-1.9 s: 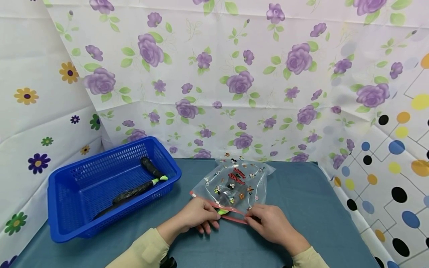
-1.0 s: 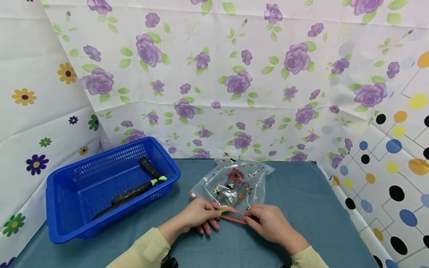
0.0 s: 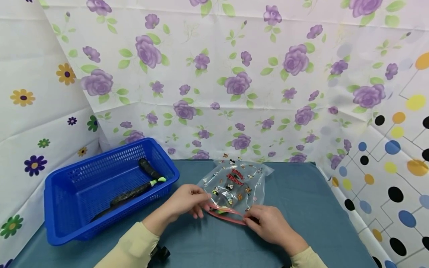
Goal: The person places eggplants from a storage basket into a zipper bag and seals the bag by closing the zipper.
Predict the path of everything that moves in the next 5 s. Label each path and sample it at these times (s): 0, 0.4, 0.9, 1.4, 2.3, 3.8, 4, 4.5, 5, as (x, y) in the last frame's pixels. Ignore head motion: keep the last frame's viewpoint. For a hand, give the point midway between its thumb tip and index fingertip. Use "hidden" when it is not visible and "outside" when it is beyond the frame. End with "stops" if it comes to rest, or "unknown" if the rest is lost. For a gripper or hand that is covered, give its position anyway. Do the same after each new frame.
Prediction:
left hand: (209, 196) (198, 177) (181, 160) (171, 151) (162, 148) (156, 160) (156, 161) (156, 163) (152, 167)

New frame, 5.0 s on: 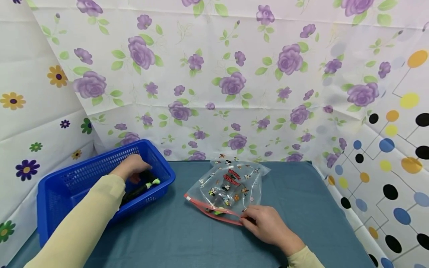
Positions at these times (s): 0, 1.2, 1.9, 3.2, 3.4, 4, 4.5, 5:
dark eggplant with green stem: (145, 174) (142, 176) (142, 175) (147, 164) (147, 163) (146, 159) (146, 154) (151, 151)
left hand: (148, 168) (147, 172) (146, 171) (149, 163) (149, 162) (148, 156) (145, 145) (151, 142)

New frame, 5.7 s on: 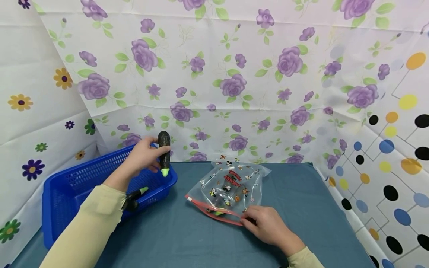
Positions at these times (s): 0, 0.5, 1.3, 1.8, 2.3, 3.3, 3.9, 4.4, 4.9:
dark eggplant with green stem: (164, 153) (173, 157) (183, 167) (191, 176) (194, 186) (202, 205) (205, 212) (207, 214) (208, 219)
left hand: (164, 143) (172, 146) (183, 156) (190, 164) (194, 173) (204, 192) (207, 199) (210, 201) (212, 208)

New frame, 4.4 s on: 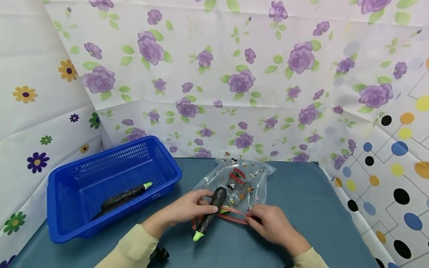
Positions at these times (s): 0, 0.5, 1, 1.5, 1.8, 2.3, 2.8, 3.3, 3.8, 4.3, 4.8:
dark eggplant with green stem: (211, 212) (213, 217) (213, 223) (214, 228) (214, 230) (214, 230) (216, 228) (219, 227) (220, 227) (222, 224) (224, 222)
left hand: (214, 199) (217, 206) (218, 212) (219, 217) (219, 220) (219, 221) (219, 221) (218, 224) (217, 228) (219, 223) (216, 225)

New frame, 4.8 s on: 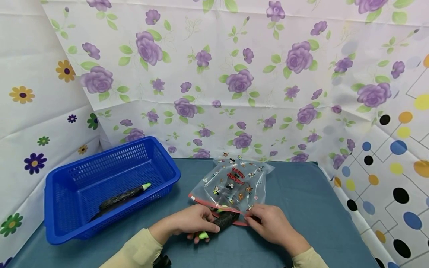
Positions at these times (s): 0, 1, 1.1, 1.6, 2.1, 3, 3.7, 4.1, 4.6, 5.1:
dark eggplant with green stem: (223, 223) (224, 221) (224, 221) (227, 218) (229, 216) (232, 213) (236, 209) (238, 207) (239, 204) (241, 202)
left hand: (214, 226) (215, 227) (215, 227) (215, 230) (216, 225) (218, 224) (219, 226) (221, 225) (222, 221) (224, 219)

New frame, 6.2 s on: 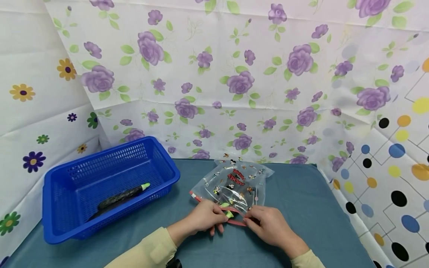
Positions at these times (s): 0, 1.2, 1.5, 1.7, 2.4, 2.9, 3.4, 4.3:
left hand: (225, 219) (222, 213) (218, 207) (214, 202) (199, 179) (187, 171) (175, 166) (158, 160)

